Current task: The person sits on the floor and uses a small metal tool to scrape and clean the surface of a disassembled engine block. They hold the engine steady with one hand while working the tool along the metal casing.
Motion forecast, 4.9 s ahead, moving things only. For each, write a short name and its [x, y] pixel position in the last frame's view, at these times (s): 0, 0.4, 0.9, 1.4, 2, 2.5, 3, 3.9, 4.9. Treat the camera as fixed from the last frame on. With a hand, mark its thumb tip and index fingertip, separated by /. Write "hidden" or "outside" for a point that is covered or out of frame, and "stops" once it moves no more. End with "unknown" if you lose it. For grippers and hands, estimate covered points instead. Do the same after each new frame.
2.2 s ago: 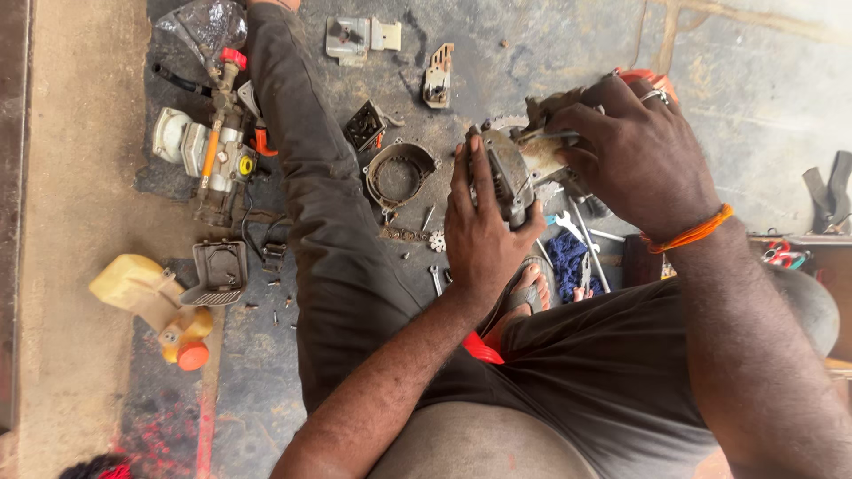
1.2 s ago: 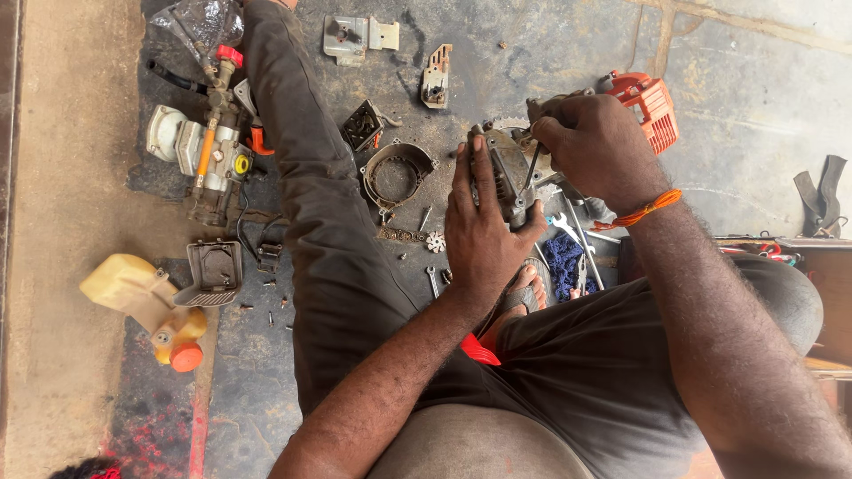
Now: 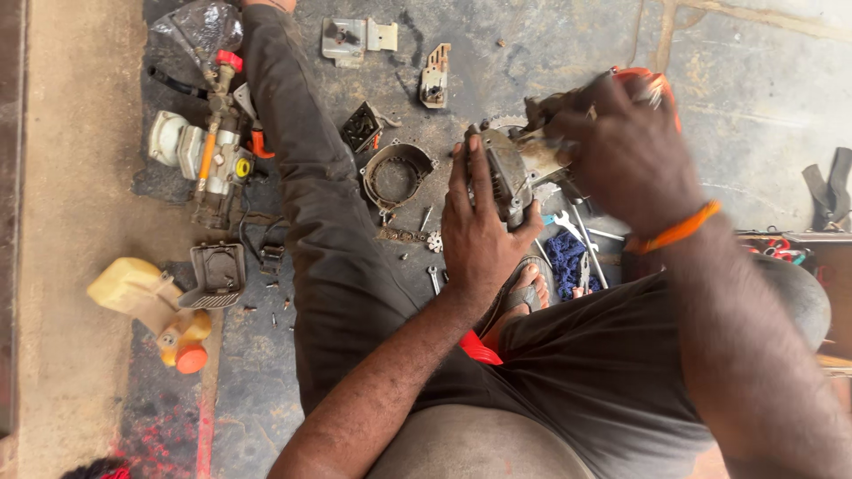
thin metal hex key: [535, 136] [531, 134] [531, 129] [537, 163] [519, 163] [524, 145] [532, 128] [531, 137] [527, 161]
right hand: [562, 154]/[549, 129] [539, 150]/[534, 126] [535, 133]/[536, 119] [543, 133]/[549, 130] [529, 128]/[539, 137] [508, 167]/[549, 155] [565, 127]/[545, 113] [535, 147]/[533, 121] [530, 119]/[535, 120]

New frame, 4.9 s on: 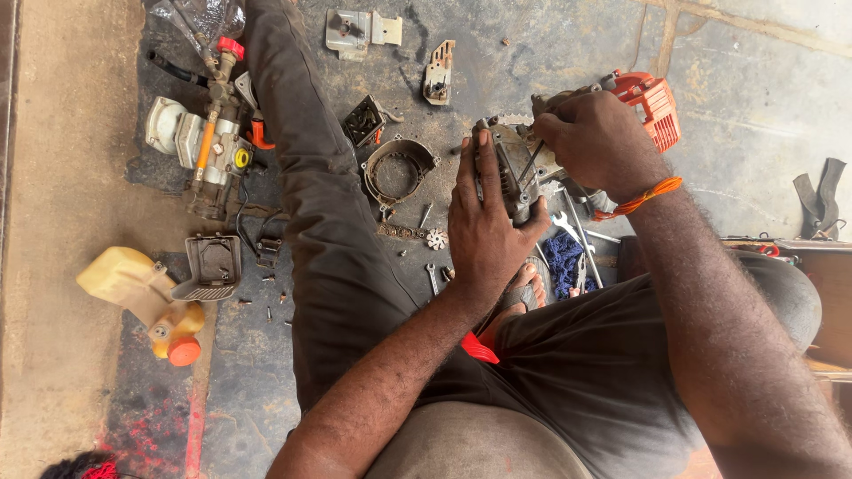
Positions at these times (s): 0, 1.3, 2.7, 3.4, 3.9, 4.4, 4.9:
thin metal hex key: [530, 161] [517, 162] [525, 157] [572, 124] [532, 129] [538, 134] [548, 132]
right hand: [535, 119]/[539, 121] [522, 122]/[537, 126] [498, 197]/[550, 142] [571, 131]/[577, 95] [539, 131]/[542, 116] [554, 134]/[541, 123] [570, 139]/[572, 123]

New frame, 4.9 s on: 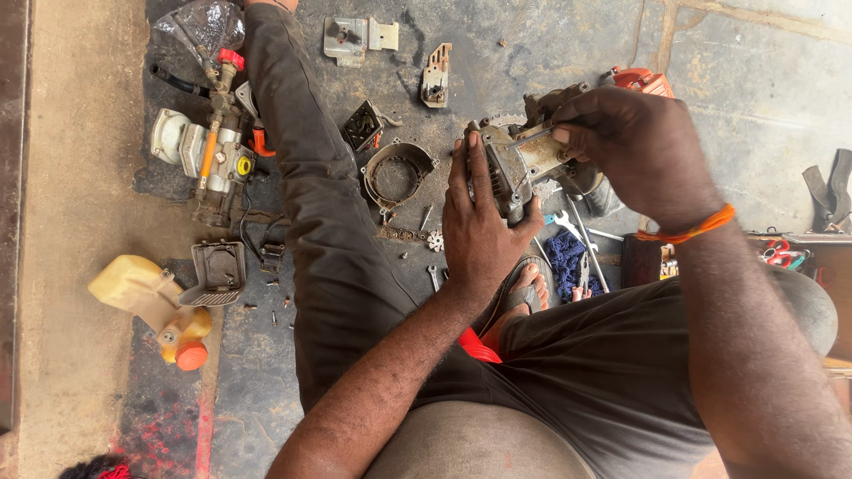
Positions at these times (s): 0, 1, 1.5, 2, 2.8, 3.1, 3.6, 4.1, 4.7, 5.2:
thin metal hex key: [543, 130] [546, 94] [550, 92] [524, 101] [517, 99] [513, 98] [524, 122] [534, 147] [567, 130] [532, 131]
right hand: [566, 137]/[567, 121] [541, 110]/[539, 117] [544, 110]/[537, 121] [528, 128]/[534, 126] [529, 121]/[536, 108] [526, 126]/[516, 96] [522, 157]/[482, 138] [533, 212]/[527, 185] [587, 140]/[612, 102] [545, 139]/[542, 120]

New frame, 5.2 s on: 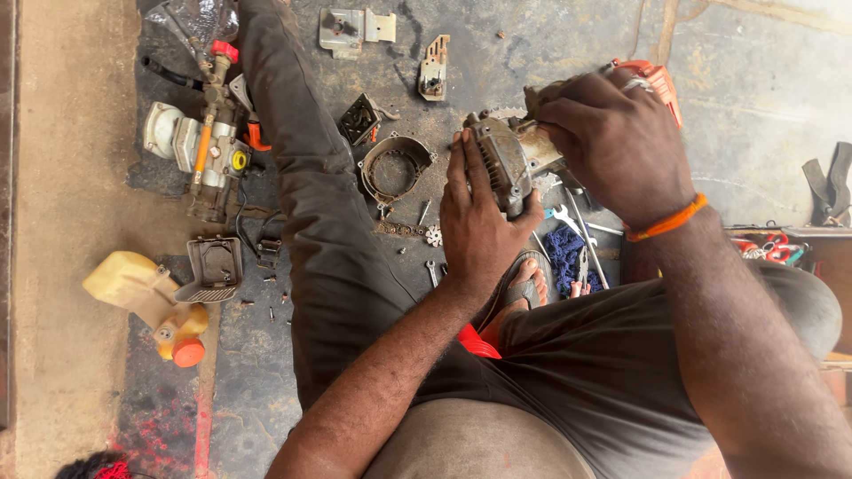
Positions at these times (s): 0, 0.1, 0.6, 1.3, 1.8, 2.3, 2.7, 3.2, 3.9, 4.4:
thin metal hex key: [531, 124] [531, 123] [566, 115] [557, 84] [555, 86] [557, 84] [556, 85] [554, 88] [537, 93] [550, 103]
left hand: [535, 190]/[467, 136] [537, 190]/[465, 137] [536, 190]/[466, 137] [537, 192]/[467, 138] [538, 193]/[469, 139] [540, 192]/[470, 139] [541, 193]/[472, 139] [543, 193]/[471, 140] [541, 194]/[474, 137] [551, 197]/[469, 137]
right hand: [544, 133]/[542, 113] [542, 131]/[541, 115] [563, 111]/[555, 88] [548, 113]/[549, 107] [539, 104]/[542, 114] [540, 96]/[540, 112] [543, 96]/[540, 111] [530, 114]/[553, 118] [525, 105]/[529, 75] [519, 175]/[505, 161]

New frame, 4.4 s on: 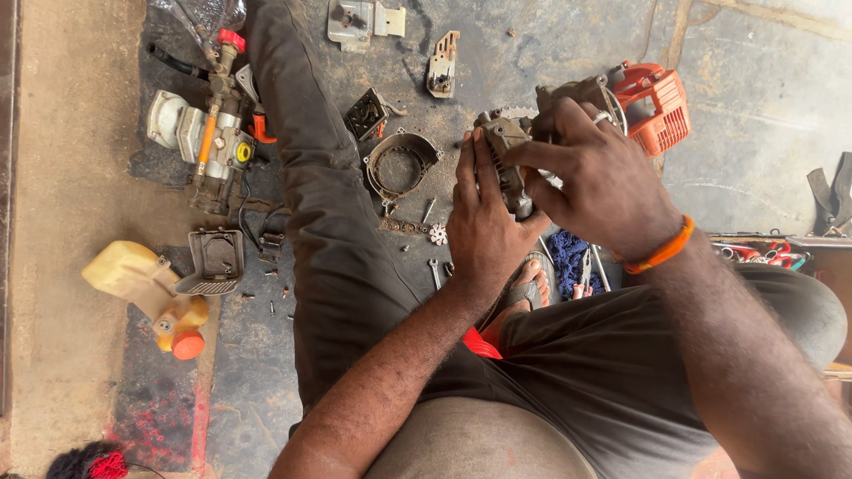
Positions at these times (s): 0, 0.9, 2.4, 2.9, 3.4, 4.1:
thin metal hex key: [561, 105] [585, 124] [562, 86] [566, 86] [564, 88] [569, 81]
right hand: [528, 177]/[514, 161] [580, 145]/[582, 103] [551, 106]/[543, 111] [557, 106]/[549, 116] [551, 106]/[548, 122] [548, 112]/[574, 89]

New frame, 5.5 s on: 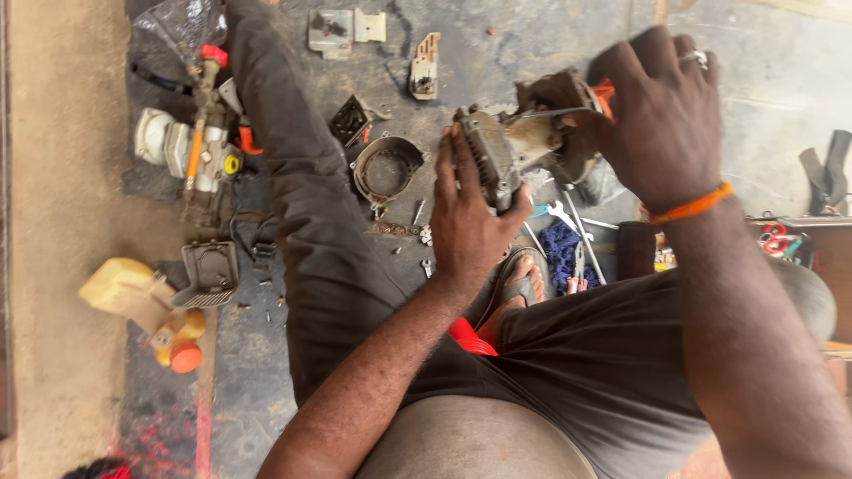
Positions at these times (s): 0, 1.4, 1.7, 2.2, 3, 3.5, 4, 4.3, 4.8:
thin metal hex key: [559, 112] [550, 134] [508, 158] [534, 95] [548, 78] [550, 78] [547, 80] [546, 78] [491, 99]
right hand: [572, 111]/[606, 81] [577, 118]/[555, 107] [526, 159]/[534, 140] [543, 125]/[529, 103] [535, 92]/[534, 102] [539, 94]/[537, 101] [530, 92]/[538, 98] [526, 101]/[546, 105] [510, 120]/[490, 92]

